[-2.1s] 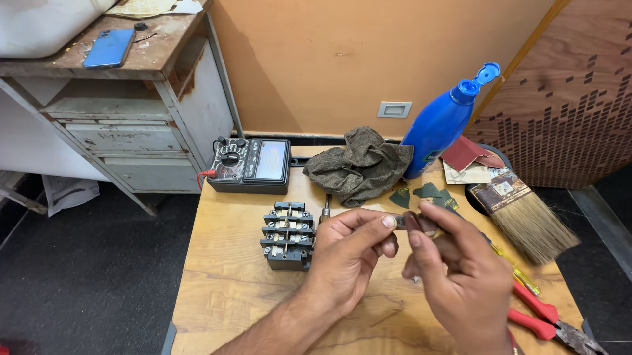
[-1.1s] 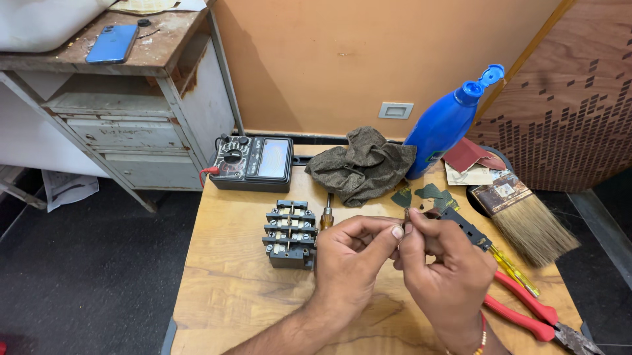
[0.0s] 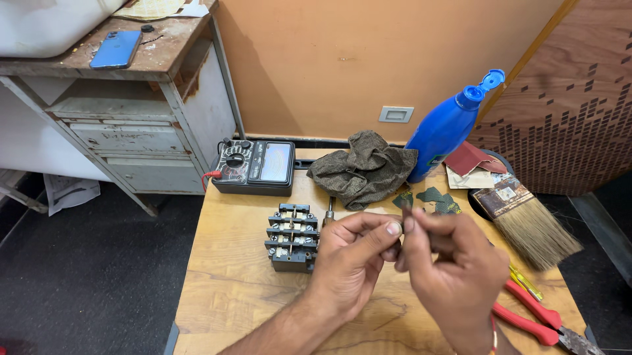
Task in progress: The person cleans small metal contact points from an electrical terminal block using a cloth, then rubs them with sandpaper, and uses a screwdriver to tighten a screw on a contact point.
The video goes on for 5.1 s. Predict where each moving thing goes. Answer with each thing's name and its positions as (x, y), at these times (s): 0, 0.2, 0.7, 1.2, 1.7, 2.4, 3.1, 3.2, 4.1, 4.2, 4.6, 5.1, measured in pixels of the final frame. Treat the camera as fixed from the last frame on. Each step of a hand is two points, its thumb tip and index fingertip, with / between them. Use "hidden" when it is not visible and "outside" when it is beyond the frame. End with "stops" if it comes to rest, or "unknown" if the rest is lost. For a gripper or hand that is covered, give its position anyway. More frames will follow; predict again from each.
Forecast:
small square metal contact: hidden hidden (391, 221) (398, 215) (395, 223) (389, 213) (382, 203) (383, 201) hidden hidden hidden hidden
folded maroon sandpaper strip: (407, 215) (400, 222) (396, 219) (414, 223) (400, 224) (401, 226) (424, 208) (396, 237) (387, 265) stops
grey-brown cloth: (362, 170) (362, 170) (362, 170) (362, 170) (362, 170) (362, 170) (362, 170) (362, 170) (376, 171) (365, 175) (357, 180) (384, 193)
left hand: (390, 227)/(399, 227) (386, 226)/(393, 219) (381, 219)/(389, 217) (383, 215)/(400, 216) (384, 224)/(391, 218) (387, 227)/(393, 222) (369, 205)/(375, 203) (366, 202)/(377, 203) (355, 187)/(360, 187) (352, 186)/(358, 188) (370, 198)/(364, 169) (361, 190)/(361, 180)
right hand: (411, 225)/(415, 221) (402, 232)/(407, 228) (400, 236)/(402, 228) (422, 234)/(428, 227) (403, 235)/(411, 230) (405, 237)/(412, 234) (429, 215)/(428, 210) (402, 226)/(402, 221) (391, 202)/(377, 186) (368, 195)/(363, 172) (382, 162)/(377, 153) (405, 153)/(401, 154)

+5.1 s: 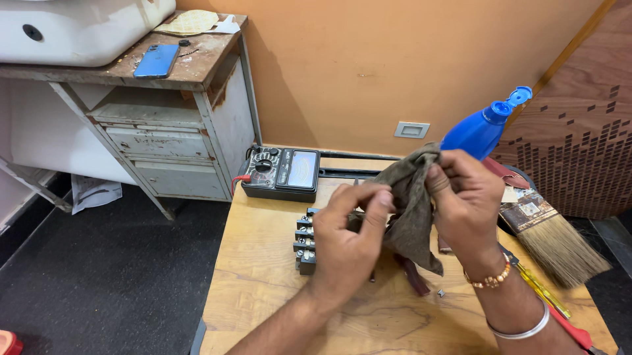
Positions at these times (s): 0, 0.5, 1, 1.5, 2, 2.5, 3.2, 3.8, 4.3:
grey-brown cloth: (410, 202) (400, 223) (402, 203) (374, 211) (370, 185) (371, 171) (377, 191) stops
small metal screw: (372, 277) (372, 277) (372, 277) (372, 277) (372, 277) (372, 277) (372, 272) (398, 290) (383, 283)
left hand: (387, 198)/(387, 189) (384, 194)/(378, 183) (390, 169)/(390, 146) (352, 143)/(359, 136) (283, 107)/(293, 110) (355, 283)/(351, 279) (327, 290)/(319, 290) (392, 299)/(387, 285) (382, 295)/(381, 286)
right hand: (428, 165)/(424, 166) (402, 191)/(403, 182) (405, 162)/(401, 155) (378, 145)/(375, 139) (389, 120)/(395, 119) (396, 153)/(393, 145) (386, 281)/(381, 273) (414, 300)/(408, 288) (441, 258)/(434, 248)

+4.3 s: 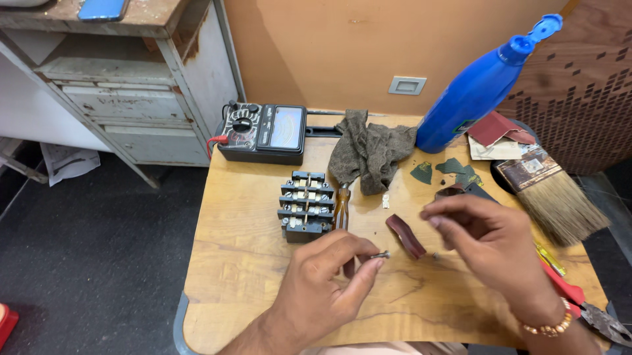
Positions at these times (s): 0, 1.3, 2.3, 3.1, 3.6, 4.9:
folded maroon sandpaper strip: (406, 237) (405, 250) (401, 251) (406, 261) (409, 270) hidden
small metal screw: (380, 255) (393, 250) (397, 245) (421, 257) (422, 266) (353, 270)
left hand: (376, 265)/(375, 255) (385, 255)/(382, 247) (388, 249)/(386, 242) (402, 264)/(400, 248) (411, 279)/(410, 263) (342, 273)/(350, 265)
right hand: (438, 222)/(430, 212) (411, 257)/(401, 247) (397, 274)/(404, 267) (430, 262)/(427, 248) (428, 265)/(422, 253) (365, 243)/(340, 223)

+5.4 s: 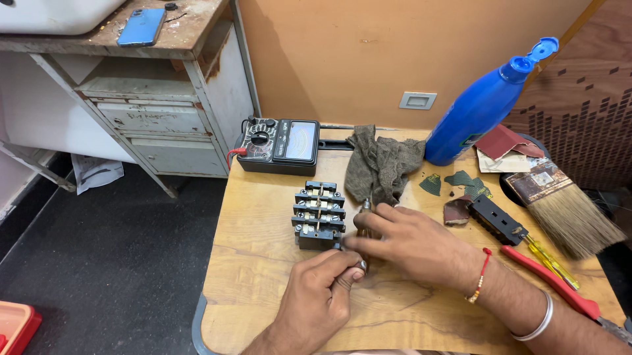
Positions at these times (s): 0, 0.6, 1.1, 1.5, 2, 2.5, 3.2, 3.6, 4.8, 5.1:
small metal screw: (363, 264) (384, 246) (391, 247) (388, 245) (384, 256) (381, 256) (377, 251) (381, 240) (359, 220) (360, 223)
amber-handled screwdriver: (365, 212) (521, 209) (517, 216) (520, 218) (509, 236) (506, 234) (501, 233) (496, 231) (460, 230) (466, 251)
left hand: (352, 268)/(357, 264) (377, 251)/(379, 245) (385, 251)/(386, 246) (383, 250)/(383, 244) (375, 262)/(375, 258) (373, 262)/(374, 259) (371, 258)/(370, 255) (371, 247)/(368, 242) (341, 233)/(349, 224) (335, 235)/(349, 228)
right hand: (385, 256)/(353, 240) (562, 210)/(582, 175) (563, 215)/(581, 186) (564, 220)/(581, 196) (544, 237)/(572, 210) (542, 234)/(572, 208) (534, 243)/(555, 222) (524, 244)/(519, 216) (471, 228)/(478, 225) (471, 249)/(479, 262)

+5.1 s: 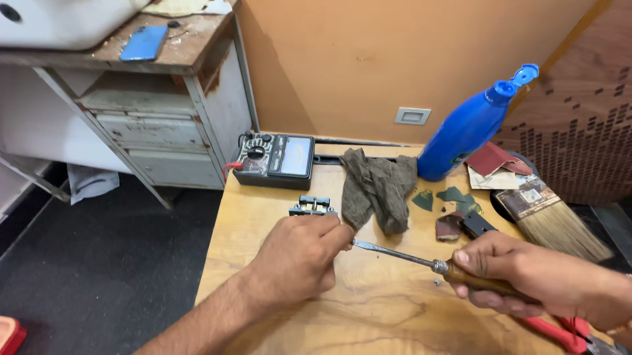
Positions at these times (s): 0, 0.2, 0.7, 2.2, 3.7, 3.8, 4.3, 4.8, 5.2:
folded maroon sandpaper strip: hidden hidden hidden (358, 248) (380, 278) (380, 278) (399, 271) (396, 286) (397, 270)
small metal screw: (353, 242) (349, 240) hidden (370, 245) (433, 249) (440, 255) hidden hidden hidden
amber-handled screwdriver: (458, 272) (449, 251) (463, 272) (354, 201) (366, 213) stops
left hand: (328, 253)/(341, 246) (327, 253)/(341, 247) (340, 257)/(346, 250) (366, 255)/(370, 253) (374, 257)/(397, 270) (375, 257)/(397, 267) (396, 269)/(408, 263) (393, 277)/(404, 278) (398, 286)/(399, 289)
right hand: (463, 271)/(472, 285) (459, 266)/(463, 251) (468, 261)/(474, 272) (362, 208)/(365, 195) (447, 258)/(441, 247) (454, 262)/(446, 250) (404, 286)/(406, 274) (419, 278)/(410, 274) (419, 267)/(411, 266)

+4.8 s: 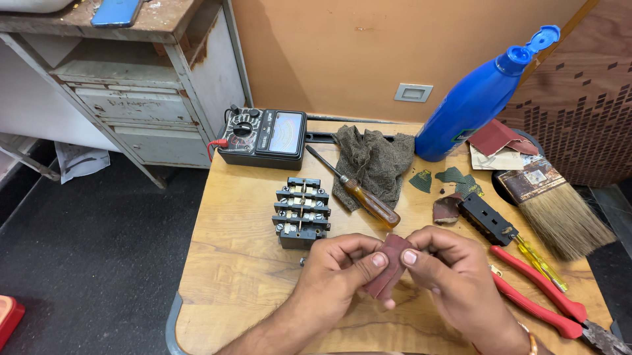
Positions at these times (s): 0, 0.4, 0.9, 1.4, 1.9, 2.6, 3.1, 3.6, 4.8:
folded maroon sandpaper strip: (387, 266) (389, 249) (385, 247) (397, 262) (400, 266) (410, 271) (407, 272) (401, 267) (437, 269)
small metal screw: hidden hidden (456, 226) (439, 236) (423, 246) (421, 259) (408, 250) (394, 243) (414, 256)
left hand: (383, 257)/(395, 258) (389, 266)/(391, 268) (389, 263)/(385, 251) (388, 255)/(383, 256) (390, 255)/(390, 258) (411, 257)/(413, 259) (403, 260)/(407, 254) (393, 252)/(391, 251) (409, 264)/(405, 269)
right hand: (411, 257)/(402, 254) (411, 246)/(404, 244) (444, 228)/(440, 210) (417, 262)/(422, 255) (430, 256)/(432, 247) (421, 268)/(428, 263) (413, 262)/(422, 256) (402, 269)/(413, 260) (453, 251)/(434, 243)

